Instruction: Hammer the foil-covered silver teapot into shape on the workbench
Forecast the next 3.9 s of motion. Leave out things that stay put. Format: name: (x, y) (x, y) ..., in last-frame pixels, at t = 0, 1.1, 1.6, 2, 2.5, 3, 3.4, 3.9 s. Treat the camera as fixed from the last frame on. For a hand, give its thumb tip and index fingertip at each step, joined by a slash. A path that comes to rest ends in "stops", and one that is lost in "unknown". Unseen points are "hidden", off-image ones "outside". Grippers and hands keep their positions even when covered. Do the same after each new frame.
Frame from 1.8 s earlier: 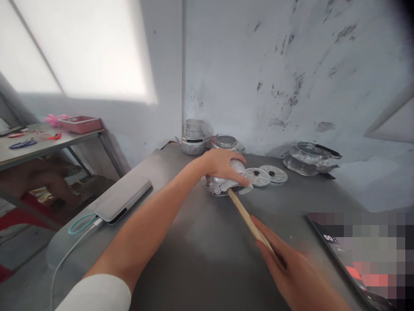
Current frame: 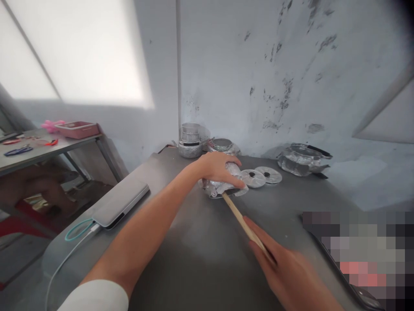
silver teapot: (222, 181) (220, 180) (209, 174) (210, 171) (212, 183) (220, 195) (229, 196) (229, 196)
wooden-handled hammer: (245, 225) (252, 216) (263, 204) (284, 191) (280, 192) (285, 189) (279, 189) (278, 191)
left hand: (246, 187)/(242, 167) (235, 182)/(239, 165) (216, 161)/(221, 154) (216, 153)/(218, 154) (214, 167)/(222, 164) (220, 170)/(220, 174) (202, 146)/(195, 141) (199, 133)/(185, 123)
right hand: (256, 242)/(245, 218) (267, 237)/(258, 224) (278, 228)/(279, 221) (297, 220)/(299, 210) (288, 216)/(289, 217) (292, 211)/(291, 216) (288, 214)/(288, 218) (288, 213)/(288, 221)

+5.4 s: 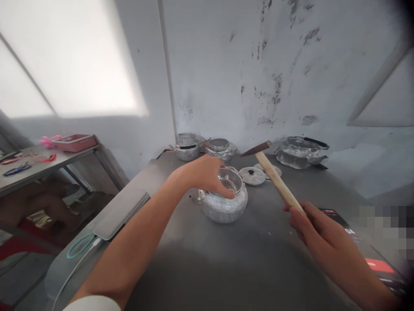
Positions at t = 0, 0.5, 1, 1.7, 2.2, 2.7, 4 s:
silver teapot: (224, 200) (224, 200) (224, 200) (224, 200) (224, 200) (224, 200) (236, 210)
wooden-handled hammer: (281, 187) (279, 188) (270, 203) (271, 206) (291, 202) (294, 200) (290, 198)
small metal strainer cup: (228, 181) (228, 184) (235, 185) (245, 193) (227, 158) (186, 166) (185, 163)
left hand: (235, 199)/(226, 167) (234, 202)/(227, 170) (240, 205)/(231, 174) (253, 212)/(243, 183) (233, 165)/(222, 141) (193, 168)/(184, 156) (225, 191)/(224, 190)
right hand: (289, 209)/(289, 219) (288, 211)/(288, 222) (272, 220)/(260, 212) (262, 227)/(257, 210) (278, 222)/(263, 207) (281, 220)/(267, 208) (281, 221)/(265, 210)

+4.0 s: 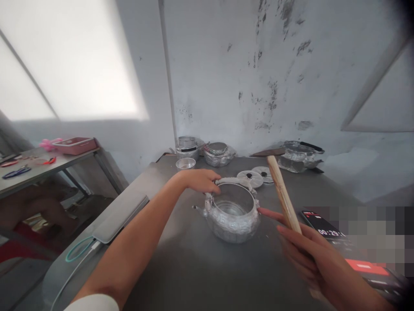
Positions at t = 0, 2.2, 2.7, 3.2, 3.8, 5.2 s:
silver teapot: (232, 213) (217, 193) (218, 193) (219, 192) (223, 192) (228, 192)
wooden-handled hammer: (285, 201) (257, 217) (249, 228) (249, 226) hidden (247, 230)
left hand: (223, 194)/(222, 194) (244, 191)/(234, 175) (244, 197)/(237, 177) (247, 205)/(241, 174) (253, 196)/(243, 177) (255, 197)/(245, 178)
right hand: (276, 224)/(262, 214) (270, 232)/(279, 244) (265, 249)/(251, 232) (264, 247)/(247, 233) unknown

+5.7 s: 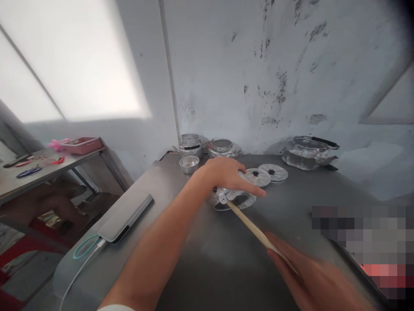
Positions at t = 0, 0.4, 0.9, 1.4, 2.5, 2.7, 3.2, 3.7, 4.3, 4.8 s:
right hand: (275, 256)/(261, 234) (276, 257)/(266, 242) (276, 251)/(269, 256) (273, 256)/(266, 260) (275, 256)/(266, 266) (277, 252)/(266, 259) (275, 251)/(269, 261) (271, 252)/(267, 263) (269, 250)/(267, 267) (270, 251)/(266, 266)

